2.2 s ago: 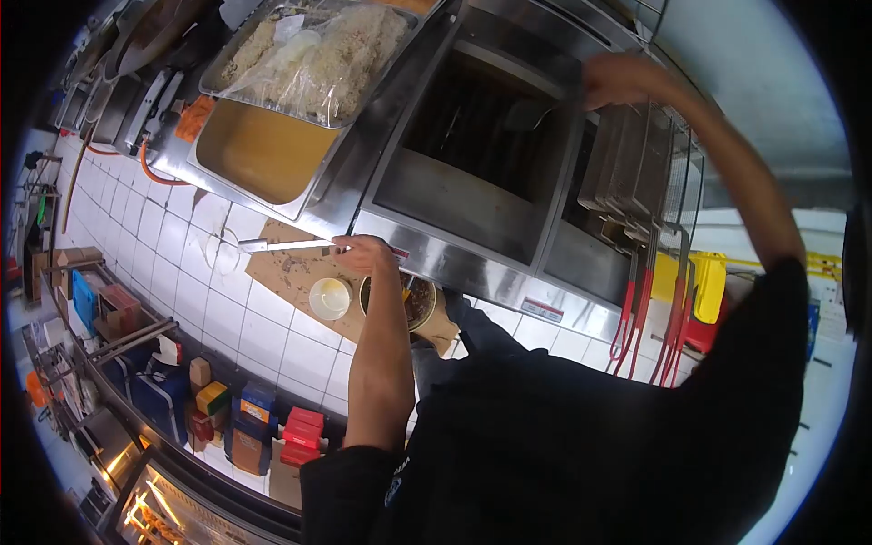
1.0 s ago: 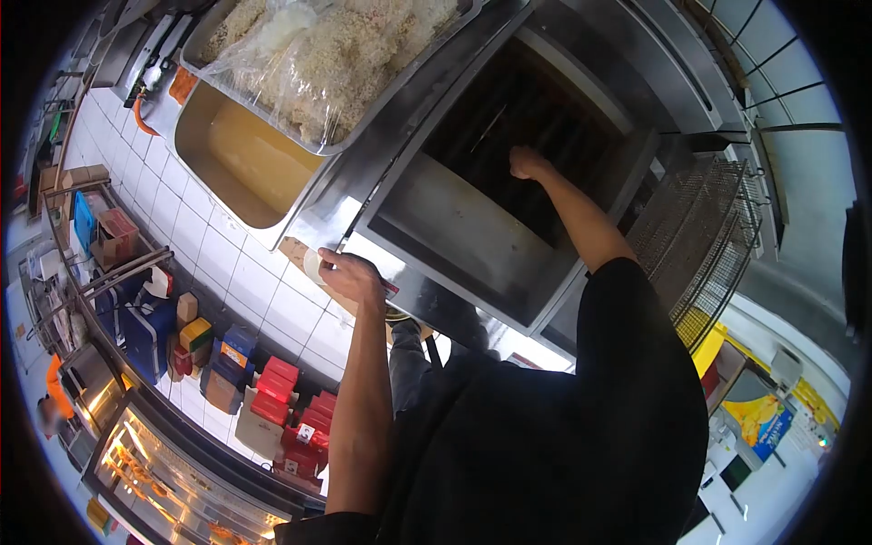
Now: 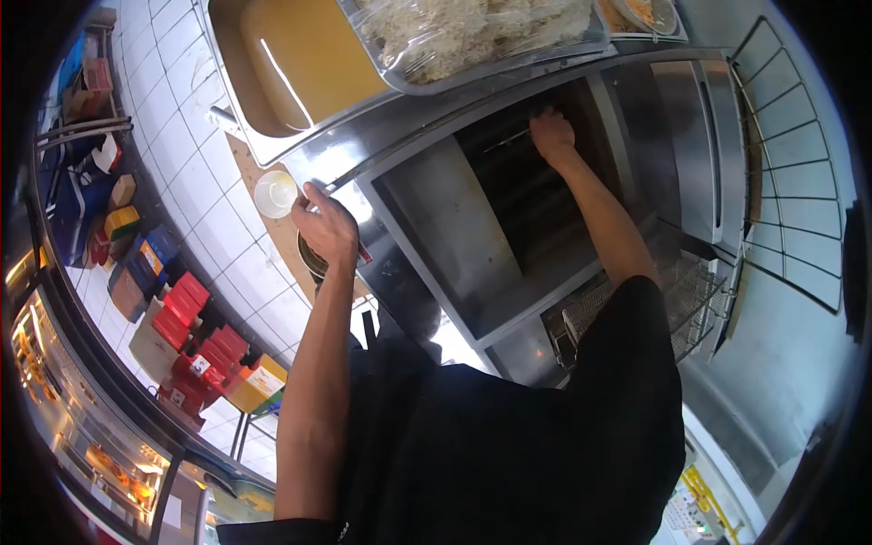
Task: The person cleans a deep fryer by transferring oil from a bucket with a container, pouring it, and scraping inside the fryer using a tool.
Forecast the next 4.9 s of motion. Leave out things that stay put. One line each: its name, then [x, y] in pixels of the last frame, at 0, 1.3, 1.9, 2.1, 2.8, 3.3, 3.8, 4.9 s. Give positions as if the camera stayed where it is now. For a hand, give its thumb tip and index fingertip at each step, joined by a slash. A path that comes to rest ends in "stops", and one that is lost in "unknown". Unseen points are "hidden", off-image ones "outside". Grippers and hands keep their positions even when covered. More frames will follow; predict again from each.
right hand: [539, 124]/[539, 119] [540, 119]/[542, 117] [521, 123]/[523, 120] [515, 127]/[514, 122] [493, 137]/[492, 129] [493, 144]/[492, 139] [529, 118]/[531, 117] [581, 169]/[582, 170]

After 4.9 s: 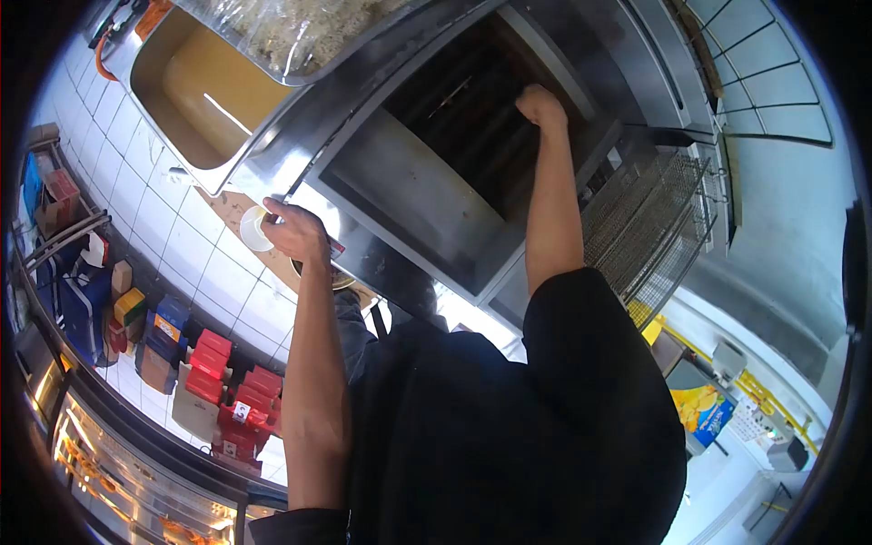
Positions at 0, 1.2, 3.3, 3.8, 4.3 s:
right hand: [524, 99]/[527, 101] [473, 119]/[474, 117] unknown

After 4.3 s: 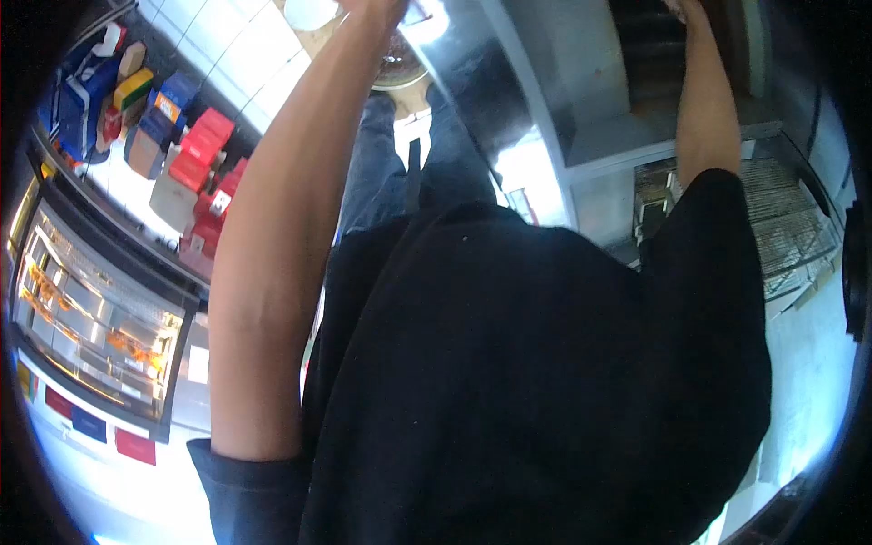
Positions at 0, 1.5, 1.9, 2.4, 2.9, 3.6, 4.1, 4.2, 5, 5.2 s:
slotted metal spatula with wooden handle: hidden hidden hidden outside [742, 97] hidden hidden hidden hidden hidden
right hand: outside outside outside outside/[699, 7] [764, 85]/[759, 86] [703, 60]/[695, 51] [702, 63]/[696, 56] [702, 69]/[693, 62] [696, 64]/[698, 71] [738, 77]/[737, 81]

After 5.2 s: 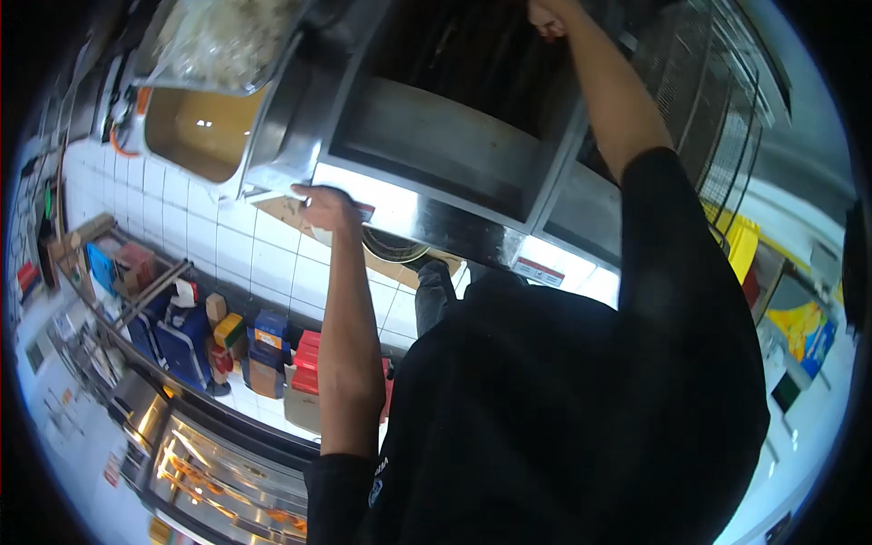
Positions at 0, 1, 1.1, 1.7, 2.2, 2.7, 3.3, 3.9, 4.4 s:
slotted metal spatula with wooden handle: hidden [474, 131] [468, 137] [481, 148] [373, 254] [297, 378] [218, 299] [227, 277] [265, 254]
left hand: [295, 184]/[310, 204] [381, 432]/[392, 423] [376, 437]/[389, 427] [333, 398]/[347, 388] [282, 386]/[297, 380] [210, 333]/[224, 331] [212, 317]/[230, 313] [235, 296]/[245, 294] [268, 265]/[276, 266]
right hand: [548, 32]/[551, 34] [476, 138]/[496, 121] [472, 147]/[494, 131] [482, 179]/[503, 162] [385, 274]/[376, 269] [317, 401]/[308, 390] [236, 321]/[231, 325] [244, 296]/[250, 306] [315, 253]/[317, 243]

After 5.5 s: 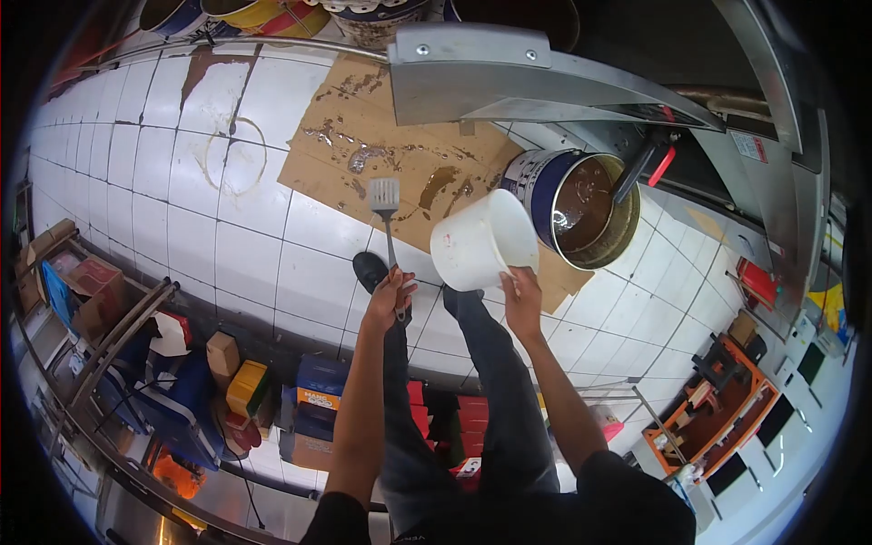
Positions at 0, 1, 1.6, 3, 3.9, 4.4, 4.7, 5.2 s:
slotted metal spatula with wooden handle: [390, 245] [427, 197] [564, 310] hidden hidden hidden hidden hidden
white plastic container: [484, 241] [602, 257] [658, 303] [655, 279] [611, 233] [607, 222] [601, 219] [589, 213]
left hand: [399, 269]/[407, 270] [424, 220]/[425, 222] [518, 375]/[516, 365] unknown
right hand: [504, 276]/[505, 269] [627, 306]/[625, 306] [680, 357]/[676, 355] [661, 316]/[665, 312] [625, 256]/[620, 262] [619, 242]/[613, 244] [610, 236]/[607, 237] [587, 228]/[586, 229]

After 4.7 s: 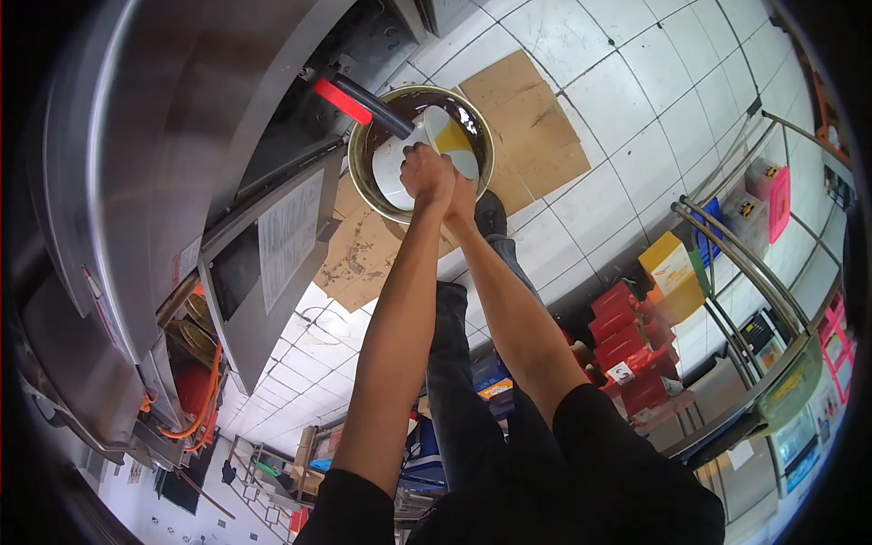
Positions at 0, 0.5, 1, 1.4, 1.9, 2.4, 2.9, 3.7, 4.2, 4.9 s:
white plastic container: [426, 155] [428, 151] [437, 153] [440, 159] [430, 172] [409, 189] [412, 214] [403, 288] [348, 380] [330, 531]
left hand: [446, 157]/[427, 157] [443, 154]/[428, 156] [433, 159]/[420, 163] [413, 189]/[403, 193] [404, 222]/[401, 232] [420, 234]/[424, 245] [436, 334]/[439, 336] [462, 407]/[464, 407] [464, 422]/[466, 421] [617, 411]/[619, 411]
right hand: [429, 179]/[440, 169] [426, 183]/[437, 172] [419, 187]/[431, 171] [425, 217]/[421, 204] [435, 247]/[425, 242] [453, 249]/[443, 251] [465, 236]/[456, 242] [478, 310]/[471, 320] [456, 419]/[452, 436] outside

